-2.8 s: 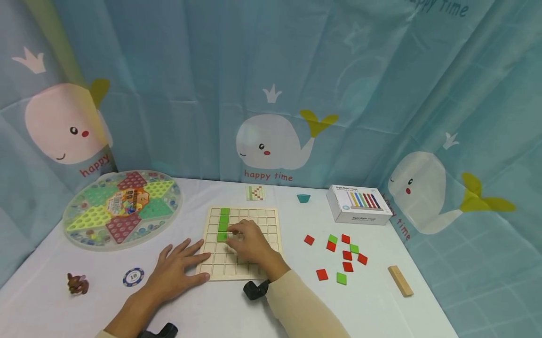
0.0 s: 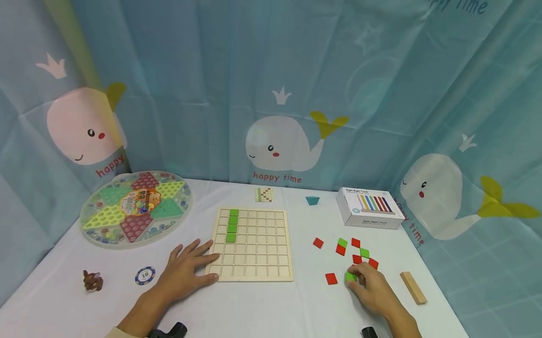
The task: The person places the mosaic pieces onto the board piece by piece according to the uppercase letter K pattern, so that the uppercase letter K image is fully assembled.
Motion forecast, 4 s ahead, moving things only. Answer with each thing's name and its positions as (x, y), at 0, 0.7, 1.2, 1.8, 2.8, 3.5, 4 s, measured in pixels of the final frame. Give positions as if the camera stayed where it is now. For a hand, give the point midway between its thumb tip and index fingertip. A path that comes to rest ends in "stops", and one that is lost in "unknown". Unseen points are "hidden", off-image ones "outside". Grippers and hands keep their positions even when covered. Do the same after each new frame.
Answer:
green square mosaic tile: (350, 277) (341, 252) (324, 244) (289, 236) (236, 237) (231, 246) (230, 246)
right hand: (344, 281) (335, 255) (316, 247) (280, 240) (226, 240) (220, 248) (219, 249)

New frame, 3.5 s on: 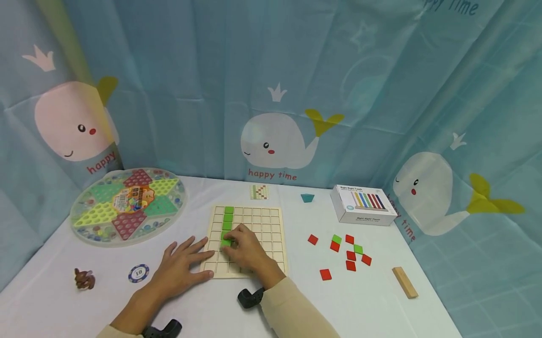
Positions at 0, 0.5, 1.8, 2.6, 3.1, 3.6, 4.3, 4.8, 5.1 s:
green square mosaic tile: (337, 238) (337, 238) hidden hidden (336, 239) (331, 239) (333, 231) (329, 225) (321, 225)
right hand: (215, 246) (215, 247) (300, 231) (331, 233) (332, 239) (327, 241) (328, 233) (323, 228) (314, 228)

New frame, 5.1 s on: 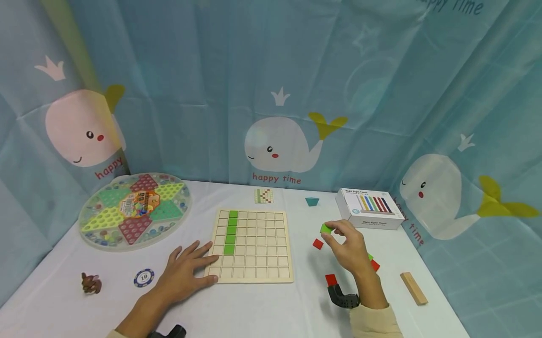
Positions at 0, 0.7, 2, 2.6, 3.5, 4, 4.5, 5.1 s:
green square mosaic tile: (326, 229) (288, 233) (234, 251) (228, 258) stops
right hand: (319, 231) (279, 236) (224, 254) (217, 262) (229, 253) (286, 234) (341, 228) (365, 234)

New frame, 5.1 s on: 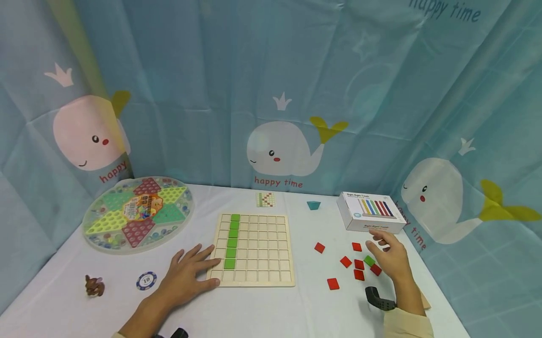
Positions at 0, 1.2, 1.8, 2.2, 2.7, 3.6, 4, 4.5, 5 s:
green square mosaic tile: (369, 261) (370, 259) (371, 257) (371, 256) (372, 243) (331, 238) (303, 246) (258, 255) (234, 265)
right hand: (366, 237) (365, 261) (367, 259) (368, 258) (370, 243) (324, 241) (293, 248) (248, 260) (223, 269)

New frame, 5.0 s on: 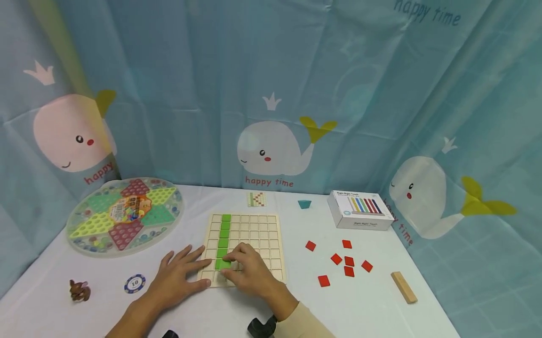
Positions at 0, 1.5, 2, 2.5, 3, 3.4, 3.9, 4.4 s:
green square mosaic tile: (225, 265) (220, 276) stops
red square mosaic tile: (347, 244) (347, 244) (347, 244) (347, 244) (347, 243) (347, 242) (349, 240) (337, 224)
right hand: (214, 270) (240, 247) (296, 230) (338, 225) (342, 241) (345, 244) (348, 244) (333, 226)

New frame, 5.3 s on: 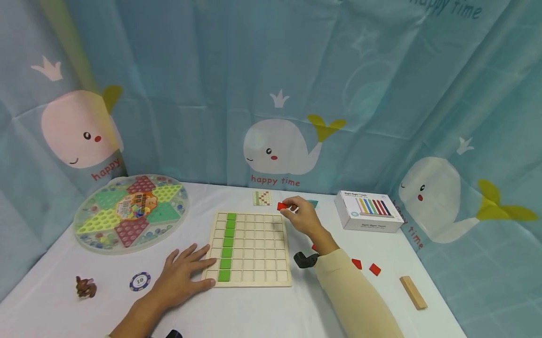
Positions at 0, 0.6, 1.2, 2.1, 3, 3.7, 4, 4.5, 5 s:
red square mosaic tile: (282, 206) (271, 213) (269, 218) stops
red square mosaic tile: (314, 248) (314, 248) (314, 248) (314, 248) (317, 246) (317, 245) (318, 243) (313, 233) (289, 221)
right hand: (276, 208) (264, 215) (263, 219) (309, 228) (311, 249) (312, 249) (312, 246) (306, 236) (281, 223)

